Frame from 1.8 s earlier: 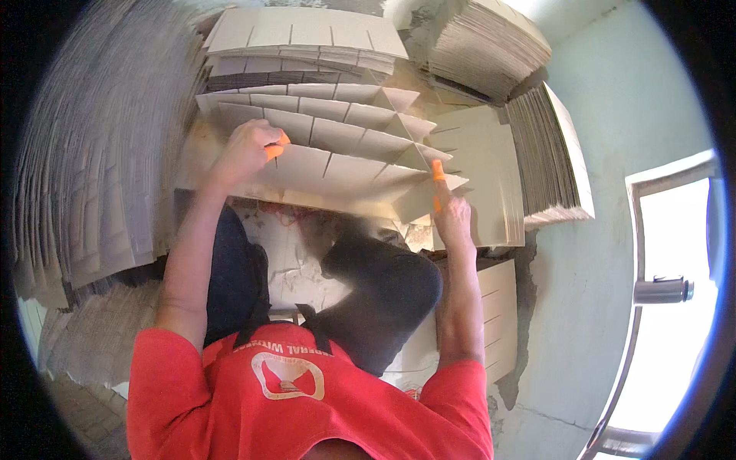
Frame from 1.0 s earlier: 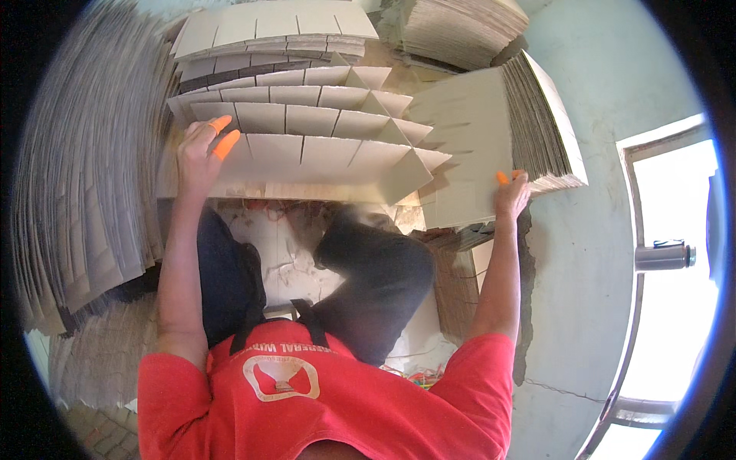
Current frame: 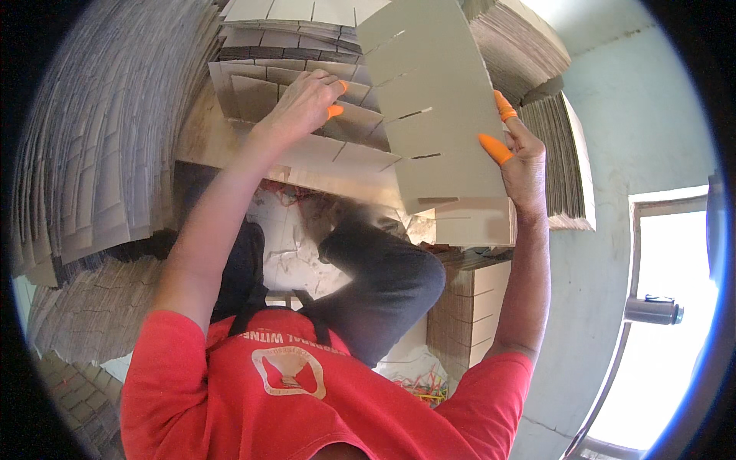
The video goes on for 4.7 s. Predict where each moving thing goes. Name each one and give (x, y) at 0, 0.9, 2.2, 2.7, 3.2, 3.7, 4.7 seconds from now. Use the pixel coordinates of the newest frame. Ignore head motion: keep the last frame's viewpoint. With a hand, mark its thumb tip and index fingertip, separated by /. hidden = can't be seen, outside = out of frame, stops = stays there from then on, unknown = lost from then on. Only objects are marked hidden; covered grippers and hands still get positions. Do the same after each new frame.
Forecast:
cardboard divider grid: (316, 124) (305, 118) (311, 113) (313, 112) (321, 117) (334, 118) (338, 123)
short slotted cardboard sheet: (435, 101) (422, 100) (394, 96) (401, 103) (397, 108) (383, 125) (388, 110)
short slotted cardboard sheet: (471, 221) (471, 221) (471, 221) (471, 221) (471, 221) (471, 221) (539, 135)
left hand: (346, 102)/(345, 89) (320, 87)/(325, 85) (322, 59)/(321, 56) (321, 61)/(324, 56) (345, 161)/(343, 144) (348, 157)/(347, 150) (311, 149)/(311, 122)
right hand: (477, 141)/(494, 97) (477, 153)/(489, 105) (431, 116)/(425, 77) (435, 131)/(433, 100) (433, 160)/(430, 103) (407, 186)/(400, 162) (544, 192)/(560, 187)

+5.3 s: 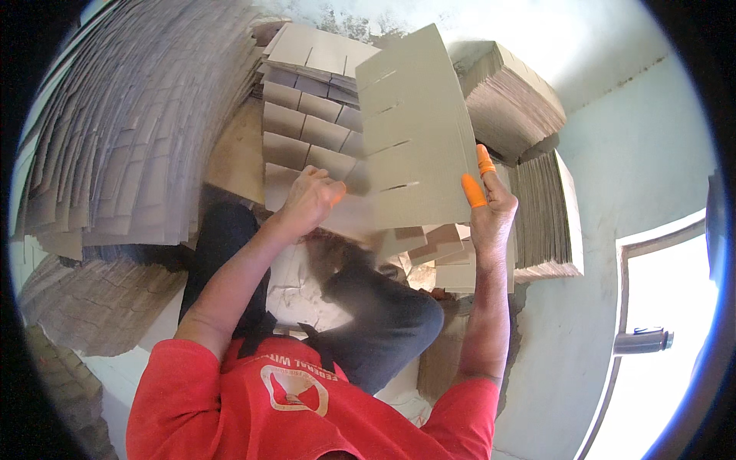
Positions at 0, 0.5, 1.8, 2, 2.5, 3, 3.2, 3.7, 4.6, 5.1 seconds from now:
cardboard divider grid: (324, 144) (324, 153) (342, 162) (347, 160) (341, 169) (339, 169) (347, 169) (367, 171) (367, 171) (313, 154)
short slotted cardboard sheet: (416, 132) (401, 141) (373, 153) (371, 149) (370, 159) (366, 161) (357, 162) (362, 174) stops
short slotted cardboard sheet: (458, 270) (458, 270) (458, 270) (458, 270) (458, 270) (458, 270) (458, 270) (458, 270) (527, 206) (390, 140)
left hand: (333, 197)/(337, 193) (333, 194)/(339, 189) (341, 191)/(342, 184) (344, 193)/(344, 186) (308, 104)/(313, 96) (303, 102)/(307, 99) (312, 105)/(319, 92) (359, 177)/(386, 137) (295, 173)/(297, 147) (299, 184)/(300, 175)
right hand: (467, 181)/(481, 153) (453, 178)/(468, 145) (390, 196)/(396, 163) (389, 194)/(395, 161) (395, 207)/(398, 181) (395, 199)/(395, 175) (384, 197)/(383, 181) (494, 251)/(513, 238) (541, 237)/(545, 237) (461, 154)/(475, 116)

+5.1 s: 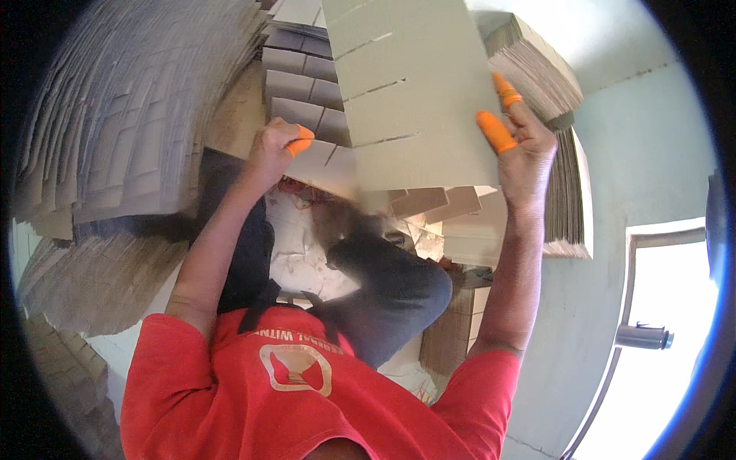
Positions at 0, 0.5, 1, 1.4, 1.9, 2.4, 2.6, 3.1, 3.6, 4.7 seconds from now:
cardboard divider grid: (322, 115) (314, 108) (307, 102) (354, 117) (370, 129) (383, 134) (378, 120) (369, 136) outside hidden
short slotted cardboard sheet: (429, 117) (429, 117) (429, 117) (429, 117) (429, 117) (449, 145) (443, 127) hidden hidden hidden
short slotted cardboard sheet: (374, 135) (374, 135) (374, 135) (374, 135) (374, 135) (379, 132) (382, 115) hidden hidden hidden
short slotted cardboard sheet: (414, 92) (384, 84) (371, 95) (337, 103) (340, 129) (350, 118) (353, 102) hidden hidden hidden
short slotted cardboard sheet: (474, 230) (474, 230) (474, 230) (474, 230) (474, 230) (474, 230) (514, 185) (558, 186) (593, 231) (586, 111)
long slotted cardboard strip: (299, 11) (299, 11) (299, 11) (299, 11) (299, 11) (299, 11) (299, 11) (299, 11) (299, 11) (381, 22)
left hand: (307, 144)/(308, 135) (309, 142)/(308, 139) (310, 142)/(311, 137) (311, 142)/(314, 135) (320, 150)/(338, 103) (331, 118)/(378, 80) (350, 93)/(393, 63) (362, 113)/(371, 96) outside (378, 15)/outside
right hand: (485, 118)/(500, 80) (441, 107)/(450, 70) (412, 110)/(417, 73) (354, 124)/(351, 105) (369, 130)/(375, 114) (498, 229)/(525, 219) (509, 228)/(524, 223) (534, 238)/(549, 229) (548, 244)/(561, 239) (506, 150)/(520, 154)

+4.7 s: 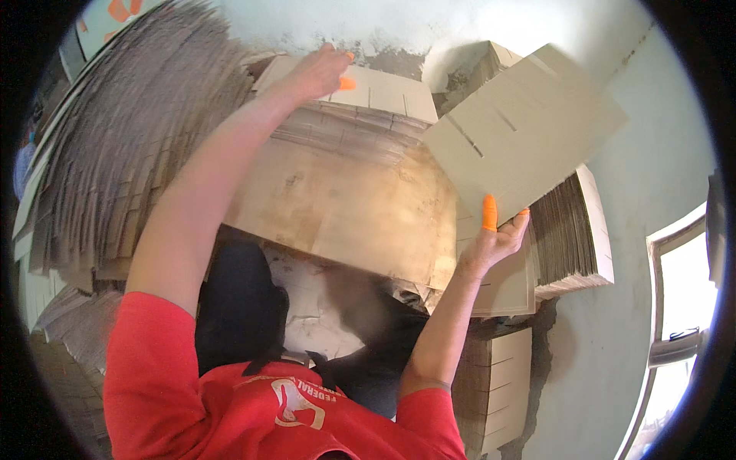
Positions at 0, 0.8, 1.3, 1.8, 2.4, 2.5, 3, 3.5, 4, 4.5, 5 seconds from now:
short slotted cardboard sheet: (523, 136) (464, 147) (469, 152) (481, 152) (480, 148) (476, 149) (460, 147) (463, 143) (469, 145) (455, 148) (454, 152)
long slotted cardboard strip: (351, 87) (343, 91) (351, 90) (353, 114) (351, 163) (348, 180) (367, 182) (367, 182) (367, 182) hidden hidden
long slotted cardboard strip: hidden hidden hidden hidden (357, 93) (357, 93) (345, 92) (339, 104) (360, 131) (374, 181) (374, 181)
long slotted cardboard strip: hidden hidden hidden hidden hidden hidden hidden hidden (372, 91) (372, 91) (355, 96)
left hand: (347, 81)/(344, 61) (376, 102)/(375, 100) (375, 110)/(385, 103) (380, 163)/(383, 158) (376, 223)/(384, 211) (382, 237)/(392, 220) (368, 114)/(372, 104) (366, 125)/(376, 115) (377, 172)/(388, 162) (378, 125)/(376, 102) (365, 107)/(374, 99)
right hand: (490, 196)/(507, 196) (465, 203)/(460, 197) (457, 199)/(454, 195) (452, 208)/(449, 193) (439, 208)/(441, 194) (438, 212)/(438, 193) (419, 201)/(421, 206) (419, 197)/(422, 197) (433, 205)/(432, 202) (438, 215)/(433, 198) (423, 201)/(427, 206)

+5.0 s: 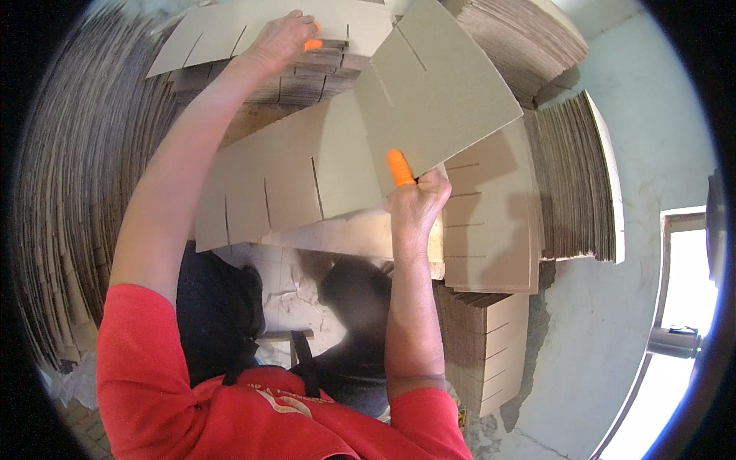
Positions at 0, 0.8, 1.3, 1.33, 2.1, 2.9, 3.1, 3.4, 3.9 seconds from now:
short slotted cardboard sheet: (435, 98) (421, 89) (421, 94) (420, 93) (414, 93) (424, 88) (430, 87) (406, 81) (389, 152)
long slotted cardboard strip: (267, 31) (271, 79) (277, 112) (280, 124) (304, 169) (304, 169) (304, 169) (300, 163) (295, 156)
long slotted cardboard strip: hidden (274, 20) (274, 20) (274, 20) (270, 26) (287, 38) (299, 66) (264, 129) (282, 134)
left hand: (301, 41)/(313, 29) (335, 110)/(339, 99) (345, 155)/(350, 139) (349, 169)/(353, 151) (295, 46)/(297, 42) (331, 58)/(352, 40) (348, 100)/(371, 83) (352, 162)/(368, 139) (255, 171)/(242, 148)
right hand: (392, 161)/(398, 168) (409, 152)/(416, 156) (427, 167)/(417, 147) (425, 166)/(415, 145) (403, 171)/(411, 167) (417, 151)/(417, 156) (412, 150)/(469, 123) (419, 160)/(446, 89) (410, 108)/(400, 89)

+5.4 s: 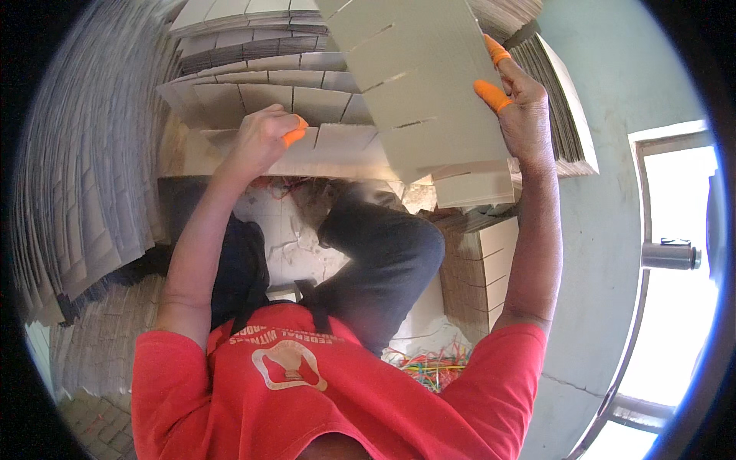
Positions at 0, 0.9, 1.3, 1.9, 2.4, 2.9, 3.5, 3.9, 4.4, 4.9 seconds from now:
long slotted cardboard strip: (316, 149) (300, 150) (300, 150) (300, 150) (300, 150) (300, 150) (314, 152) (316, 149) (316, 149) (288, 157)
long slotted cardboard strip: (287, 63) (287, 63) (260, 68) (254, 69) (257, 67) (261, 64) (279, 62) stops
short slotted cardboard sheet: (420, 80) (388, 84) (380, 81) (358, 87) (358, 85) (352, 85) (335, 97) (343, 102) (343, 102) hidden
short slotted cardboard sheet: (474, 186) (474, 186) (474, 186) (474, 186) (474, 186) (474, 186) (474, 186) (474, 186) (485, 118) (263, 67)
left hand: (299, 133)/(298, 127) (289, 108)/(288, 103) (265, 64)/(268, 55) (265, 63)/(266, 59) (273, 63)/(272, 56) (273, 61)/(279, 49) (300, 141)/(304, 132) (271, 147)/(273, 108) (247, 151)/(241, 118) (275, 145)/(277, 128)
right hand: (476, 85)/(487, 43) (449, 100)/(457, 57) (437, 107)/(443, 61) (407, 104)/(400, 70) (396, 86)/(380, 60) (382, 87)/(370, 48) (381, 154)/(370, 114) (475, 138)/(495, 120) (517, 146)/(529, 145) (440, 58)/outside

